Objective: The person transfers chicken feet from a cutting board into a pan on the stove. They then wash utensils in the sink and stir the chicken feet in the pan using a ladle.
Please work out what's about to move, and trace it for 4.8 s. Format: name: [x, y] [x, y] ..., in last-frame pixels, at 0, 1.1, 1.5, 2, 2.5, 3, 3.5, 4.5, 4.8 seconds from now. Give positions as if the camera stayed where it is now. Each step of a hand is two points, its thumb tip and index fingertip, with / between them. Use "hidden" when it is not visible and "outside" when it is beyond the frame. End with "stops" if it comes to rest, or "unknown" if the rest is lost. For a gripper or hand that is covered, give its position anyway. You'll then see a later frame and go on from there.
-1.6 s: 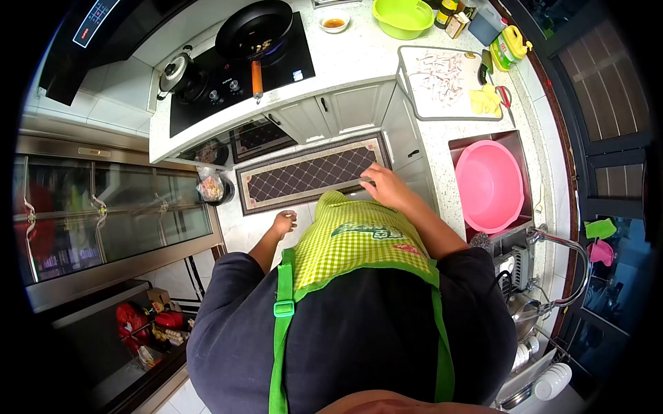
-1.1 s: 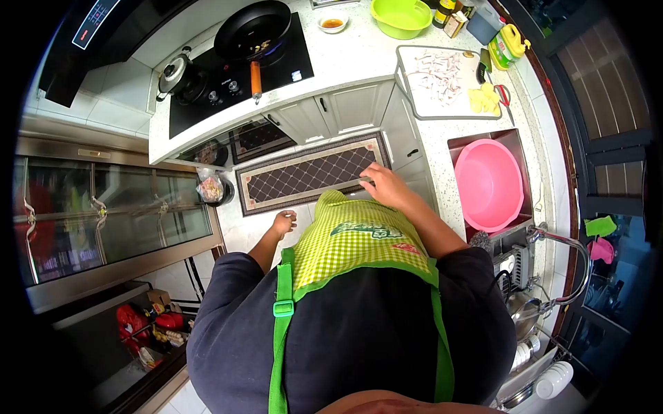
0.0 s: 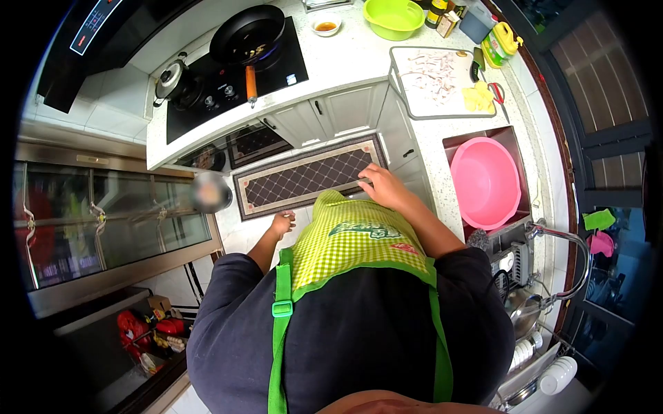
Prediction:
left hand: [295, 217]/[294, 214] [380, 264]/[515, 312] [387, 336]/[467, 385] [431, 304]/[498, 336] [503, 298]/[557, 310] [494, 207]/[497, 205] [471, 207]/[474, 206] [468, 202]/[471, 204] [484, 211]/[484, 208]

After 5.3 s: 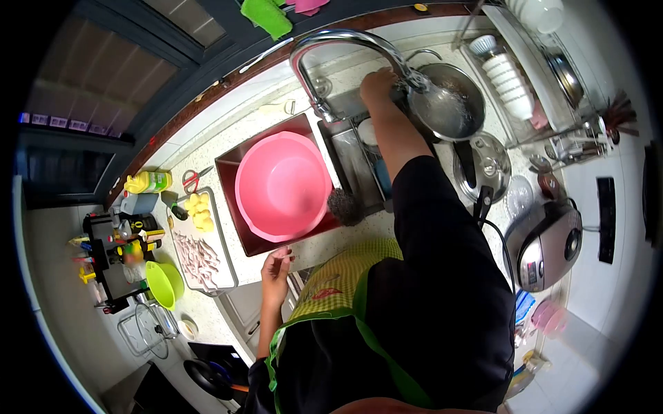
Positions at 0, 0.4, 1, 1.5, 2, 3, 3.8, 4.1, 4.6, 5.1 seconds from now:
left hand: [288, 258]/[288, 251] [287, 249]/[288, 242] [291, 244]/[290, 234] [291, 270]/[289, 263] [271, 314]/[268, 307] [231, 354]/[230, 350] [220, 343]/[218, 339] stops
right hand: [370, 80]/[377, 75] [374, 76]/[377, 76] [326, 117]/[347, 105] [325, 105]/[331, 105] [244, 221]/[248, 220] [212, 257]/[197, 238] [207, 254]/[196, 242] [204, 254]/[196, 247] [205, 244]/[200, 239] [203, 236]/[201, 234]

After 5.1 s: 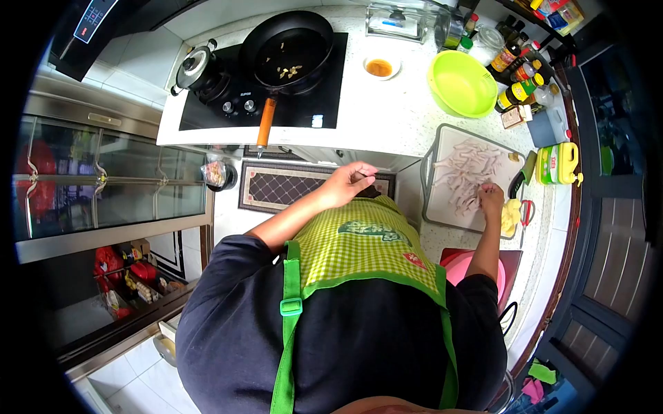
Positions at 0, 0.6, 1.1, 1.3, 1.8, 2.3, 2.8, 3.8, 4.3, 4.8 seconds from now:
bunch of raw chicken feet: [483, 189] [477, 191] [487, 186] [487, 180] [484, 178] [482, 177] stops
left hand: [372, 181]/[375, 174] [380, 184]/[382, 176] [380, 184]/[382, 176] [381, 184]/[383, 176] stops

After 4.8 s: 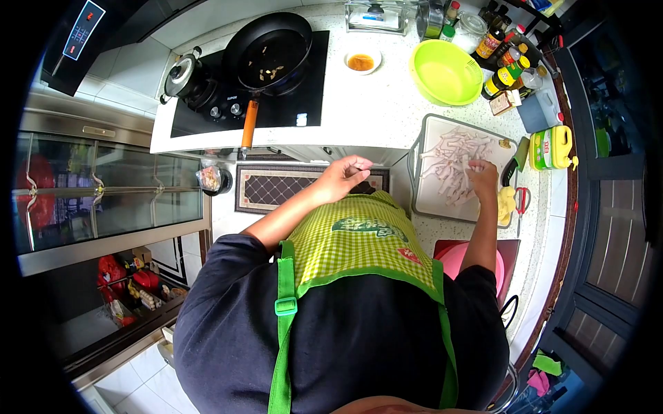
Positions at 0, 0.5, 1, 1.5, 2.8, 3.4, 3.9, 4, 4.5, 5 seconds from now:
bunch of raw chicken feet: [468, 165] [469, 161] [469, 157] [468, 157] [303, 37] [286, 70] stops
left hand: [368, 174]/[370, 167] [367, 173]/[370, 166] [358, 170]/[362, 163] [348, 169]/[352, 162] [269, 161]/[274, 151] [250, 169]/[253, 160] [261, 163]/[266, 153] [268, 162]/[273, 152] [325, 163]/[333, 154] [377, 173]/[383, 166]
right hand: [468, 170]/[471, 164] [469, 166]/[472, 159] [468, 160]/[471, 155] [465, 161]/[469, 156] [289, 40]/[286, 32] [278, 70]/[268, 67] [267, 2]/outside [318, 7]/outside [471, 184]/[478, 181] [440, 178]/[467, 160]

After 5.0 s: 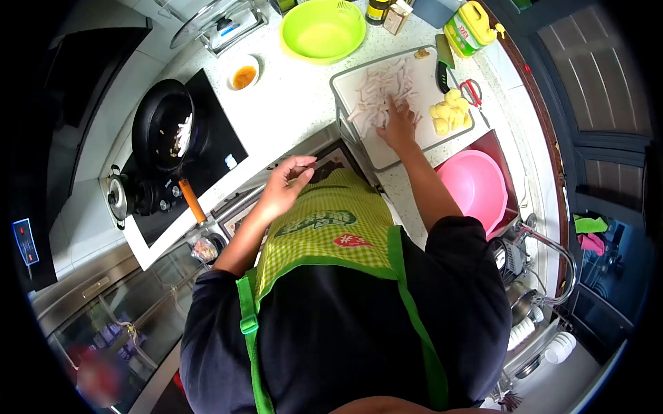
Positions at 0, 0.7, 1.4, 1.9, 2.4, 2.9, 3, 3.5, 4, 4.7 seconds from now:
bunch of raw chicken feet: hidden [395, 101] [399, 84] [393, 85] [374, 68] [181, 116] stops
left hand: [311, 173]/[314, 162] [305, 179]/[305, 168] [275, 197]/[275, 186] [256, 207]/[256, 196] [247, 207]/[248, 198] [227, 228]/[226, 217] [222, 233]/[220, 223] [223, 231]/[221, 221] [257, 199]/[259, 188] [293, 205]/[290, 185]
right hand: [379, 127]/[392, 95] [392, 111]/[391, 98] [395, 95]/[397, 79] [390, 98]/[395, 86] [367, 82]/[364, 67] [176, 121]/[167, 125] [175, 118]/[170, 123] [109, 112]/[103, 106] [411, 95]/[418, 85] [387, 123]/[404, 107]

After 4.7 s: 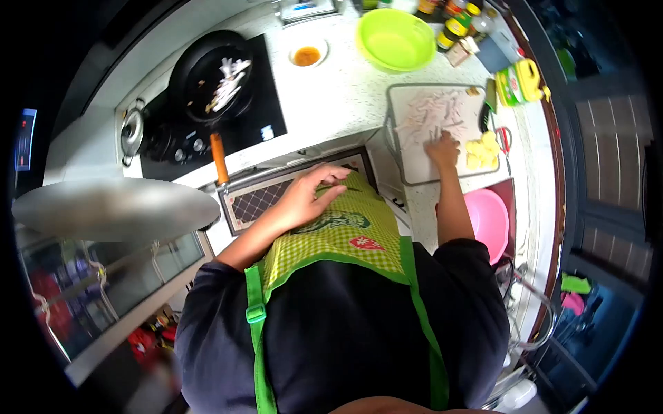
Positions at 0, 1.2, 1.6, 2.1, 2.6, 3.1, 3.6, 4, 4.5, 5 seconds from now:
bunch of raw chicken feet: [437, 138] [247, 76] [208, 106] [201, 99] stops
left hand: [343, 190]/[345, 171] [241, 191]/[238, 179] [217, 211]/[213, 200] [240, 196]/[239, 182] [316, 180]/[320, 164] [336, 186]/[335, 169] [320, 198]/[316, 183] [323, 197]/[320, 180] [320, 193]/[317, 176] [319, 189]/[316, 172]
right hand: [428, 144]/[445, 134] [248, 90]/[241, 74] [202, 110]/[195, 103] [170, 35]/[176, 9] [466, 142]/[475, 138] [433, 93]/[461, 89] [431, 96]/[446, 91] [421, 110]/[435, 97] [436, 105]/[444, 100] [448, 106]/[450, 99]

